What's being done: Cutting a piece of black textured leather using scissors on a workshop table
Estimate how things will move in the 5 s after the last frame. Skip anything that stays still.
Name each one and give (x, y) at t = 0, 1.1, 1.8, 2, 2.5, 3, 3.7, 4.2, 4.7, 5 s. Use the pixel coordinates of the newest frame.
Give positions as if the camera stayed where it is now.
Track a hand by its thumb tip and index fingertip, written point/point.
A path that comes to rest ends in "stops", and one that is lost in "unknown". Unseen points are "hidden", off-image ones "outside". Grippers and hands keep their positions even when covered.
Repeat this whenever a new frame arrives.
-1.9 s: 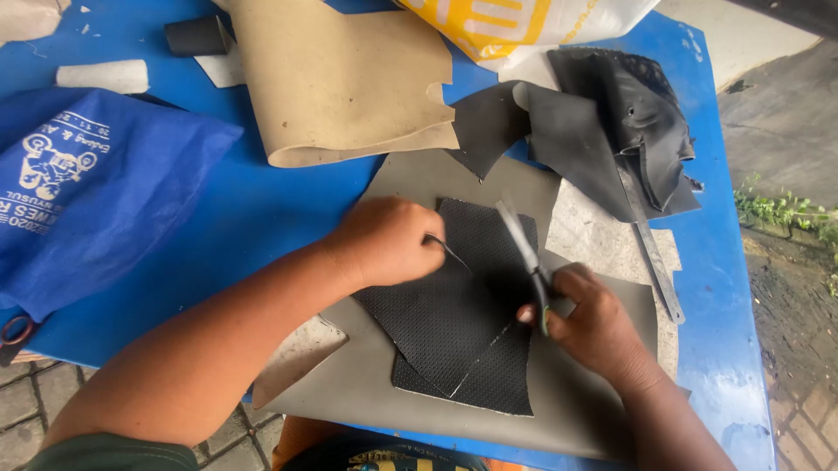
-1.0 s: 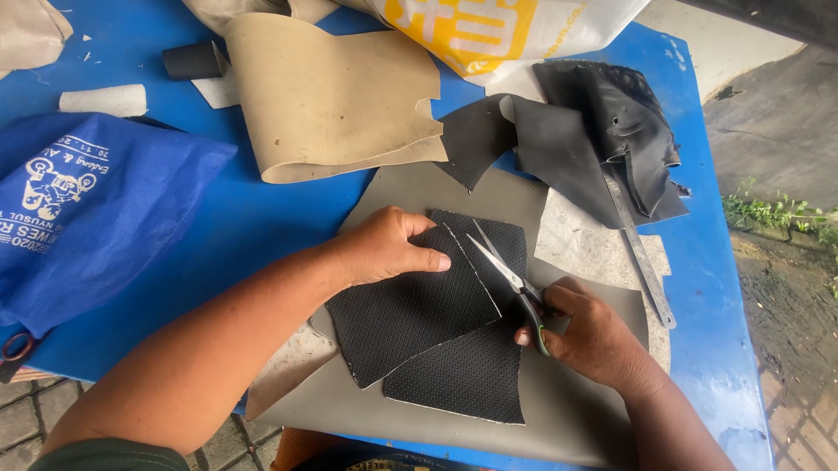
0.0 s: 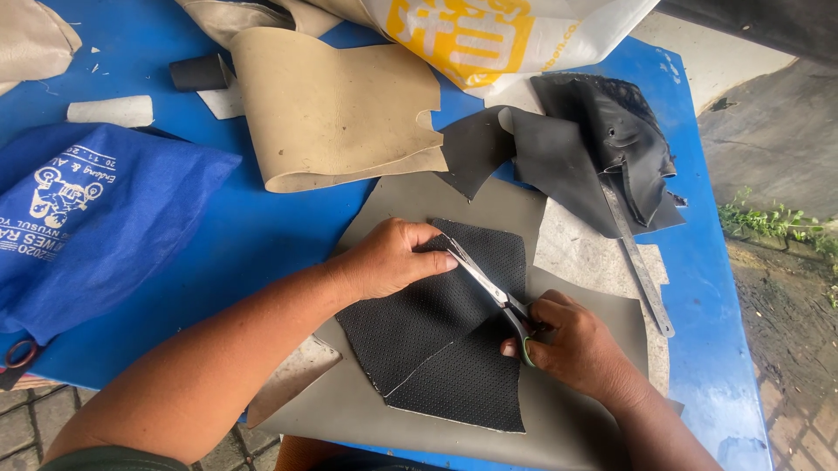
scissors with black and green handles: (501, 300) (497, 295) (495, 297) (496, 300) (534, 285) (531, 290) (540, 271) (522, 263) (521, 258) (507, 274)
black textured leather piece: (409, 314) (417, 325) (414, 324) (413, 324) (416, 316) (420, 282) (449, 304) (448, 318) (452, 297) (453, 297)
left hand: (454, 262)/(460, 254) (465, 277)/(454, 279) (461, 267)/(449, 277) (463, 272)/(466, 275) (428, 275)/(434, 265) (436, 248)/(446, 230) (462, 259)/(431, 235) (454, 304)/(427, 281) (452, 253)/(454, 242) (448, 253)/(453, 243)
right hand: (504, 349)/(544, 335) (503, 339)/(543, 337) (495, 343)/(535, 336) (492, 351)/(533, 335) (520, 329)/(539, 320) (531, 344)/(555, 329) (525, 320)/(553, 308) (513, 312)/(532, 297) (525, 305)/(545, 289) (518, 325)/(540, 298)

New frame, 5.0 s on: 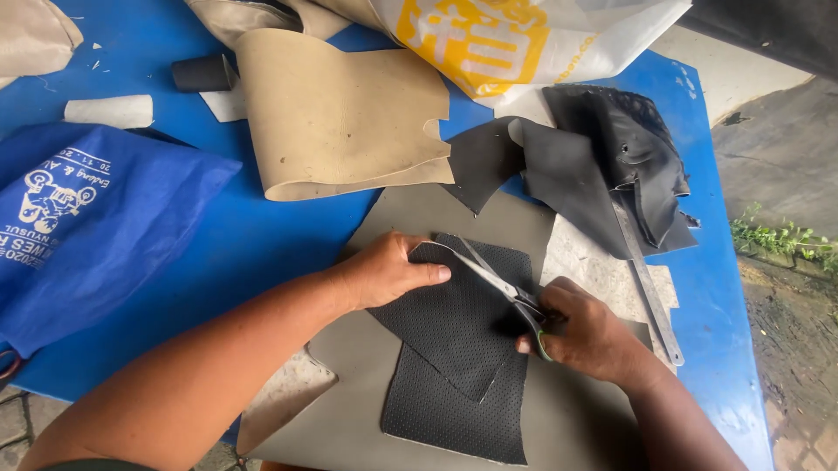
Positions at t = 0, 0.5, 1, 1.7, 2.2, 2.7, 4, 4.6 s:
scissors with black and green handles: (511, 292) (503, 290) (491, 287) (508, 297) (503, 299) (496, 299) (496, 299) (488, 307)
black textured leather piece: (454, 317) (447, 311) (445, 315) (444, 324) (446, 335) (448, 336) (451, 342) (447, 351)
left hand: (451, 270)/(455, 260) (444, 270)/(449, 263) (448, 260)/(455, 255) (445, 271)/(453, 267) (449, 277)/(457, 274) (449, 274)/(456, 273) (452, 281)/(455, 274) (457, 292)/(456, 289)
right hand: (520, 346)/(543, 318) (512, 340)/(537, 320) (498, 338)/(528, 320) (517, 352)/(541, 327) (513, 353)/(539, 331) (515, 339)/(538, 331) (507, 347)/(537, 332) (497, 357)/(528, 337)

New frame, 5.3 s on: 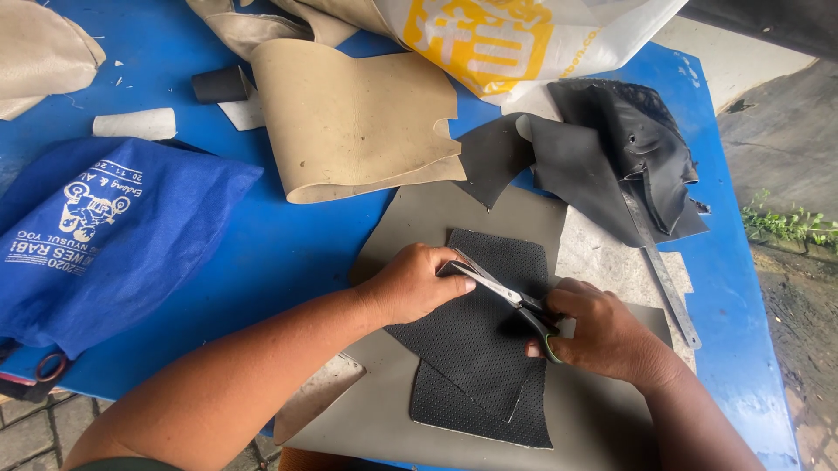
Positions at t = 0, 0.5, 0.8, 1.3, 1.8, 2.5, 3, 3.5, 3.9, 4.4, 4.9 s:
scissors with black and green handles: (515, 300) (512, 296) (518, 294) (516, 291) (514, 296) (520, 299) (533, 286) (540, 284) (534, 281) (528, 280) (524, 278)
black textured leather piece: (471, 338) (472, 334) (475, 331) (475, 326) (469, 327) (463, 324) (443, 332) (432, 290) (444, 292) (447, 301) (447, 308)
left hand: (471, 283)/(473, 274) (471, 273)/(475, 267) (471, 272)/(476, 264) (468, 268)/(473, 267) (470, 278)/(470, 268) (459, 283)/(461, 269) (433, 273)/(438, 254) (432, 256)/(440, 246) (452, 245)/(458, 245) (454, 254)/(465, 248) (455, 261)/(465, 257)
right hand: (526, 353)/(554, 325) (533, 343)/(555, 322) (545, 335)/(562, 322) (536, 334)/(560, 322) (533, 345)/(556, 324) (542, 342)/(560, 322) (550, 334)/(562, 304) (538, 338)/(558, 315) (539, 336)/(557, 311) (535, 327)/(558, 318) (532, 326)/(553, 316)

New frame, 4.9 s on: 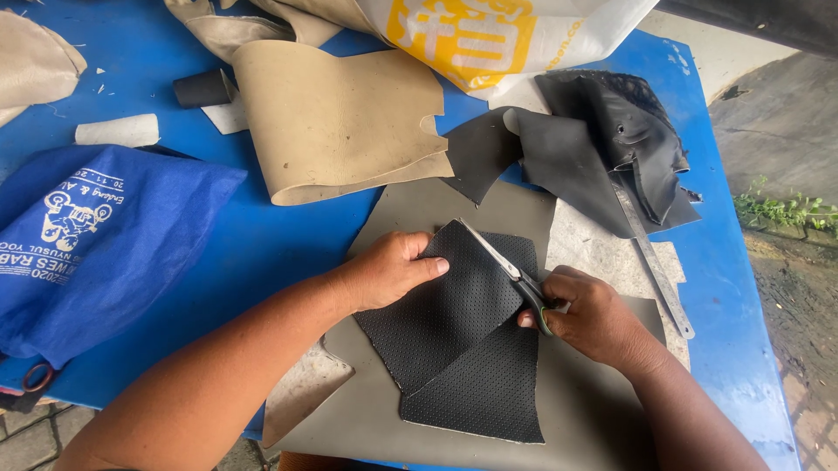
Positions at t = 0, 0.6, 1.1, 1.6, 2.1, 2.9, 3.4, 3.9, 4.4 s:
scissors with black and green handles: (515, 273) (514, 279) (511, 282) (512, 284) (508, 280) (509, 285) (536, 261) (576, 245) (504, 310)
black textured leather piece: (437, 306) (436, 314) (433, 316) (431, 321) (431, 324) (429, 324) (446, 264) (475, 280) (481, 356)
left hand: (444, 259)/(454, 255) (456, 264)/(448, 277) (451, 267)/(440, 281) (449, 272)/(434, 285) (448, 271)/(431, 284) (451, 274)/(430, 287) (430, 234)/(441, 220) (458, 263)/(460, 240) (466, 298)/(470, 251)
right hand: (523, 321)/(545, 311) (522, 328)/(545, 313) (518, 330)/(541, 317) (519, 341)/(542, 320) (518, 329)/(541, 317) (518, 340)/(538, 321) (521, 313)/(530, 297) (544, 305)/(549, 270) (522, 325)/(512, 302)

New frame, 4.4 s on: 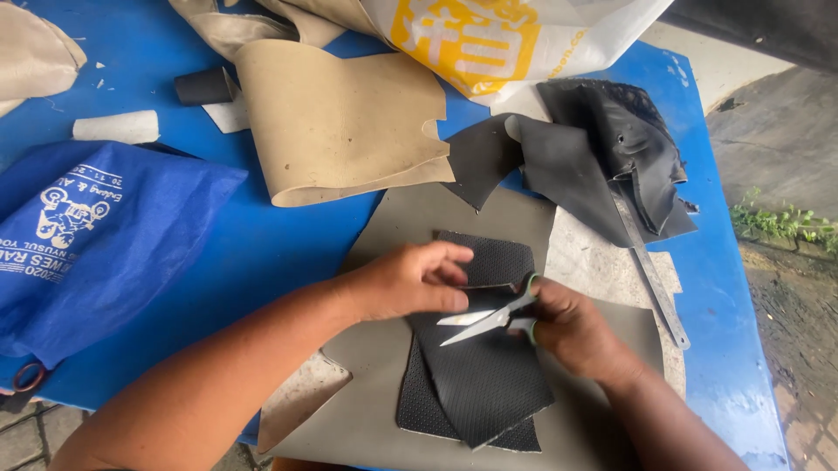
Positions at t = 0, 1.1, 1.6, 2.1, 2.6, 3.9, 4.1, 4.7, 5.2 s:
scissors with black and green handles: (501, 317) (522, 286) (501, 297) (497, 295) (496, 292) (495, 295) (489, 298) stops
black textured leather piece: (478, 362) (442, 328) (446, 328) (447, 330) (447, 331) (449, 337) (448, 339) (447, 344) (447, 348)
left hand: (464, 305)/(469, 256) (436, 276)/(444, 269) (447, 271)/(453, 261) (449, 268)/(459, 259) (448, 269)/(457, 264) (450, 272)/(460, 271) (451, 274)/(463, 271) (449, 278)/(463, 273) (453, 284)/(466, 287)
right hand: (519, 331)/(509, 309) (525, 337)/(539, 327) (512, 355)/(539, 327) (509, 344)/(540, 324) (504, 344)/(536, 326) (501, 353)/(530, 329) (498, 350)/(530, 328) (496, 352)/(530, 330) (500, 359)/(534, 334)

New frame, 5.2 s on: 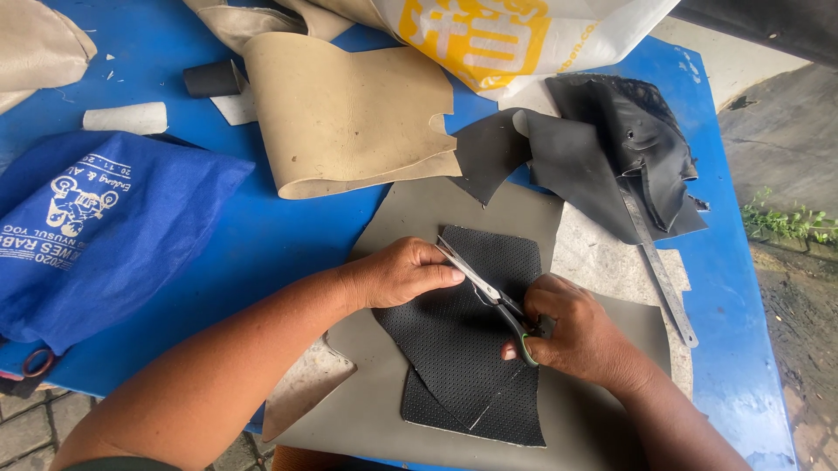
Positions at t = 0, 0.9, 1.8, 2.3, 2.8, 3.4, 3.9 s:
scissors with black and green handles: (494, 296) (499, 296) (508, 291) (501, 290) (501, 290) (496, 290) (509, 280)
left hand: (459, 276)/(472, 280) (451, 280)/(466, 277) (455, 277)/(460, 263) (462, 269)/(467, 263) (464, 266)/(469, 261) (463, 267)/(470, 261) (449, 288)/(458, 279)
right hand: (505, 353)/(539, 329) (506, 355)/(532, 329) (521, 348)/(549, 311) (520, 336)/(543, 313) (510, 344)/(543, 316) (509, 339)/(539, 318) (512, 326)/(538, 316)

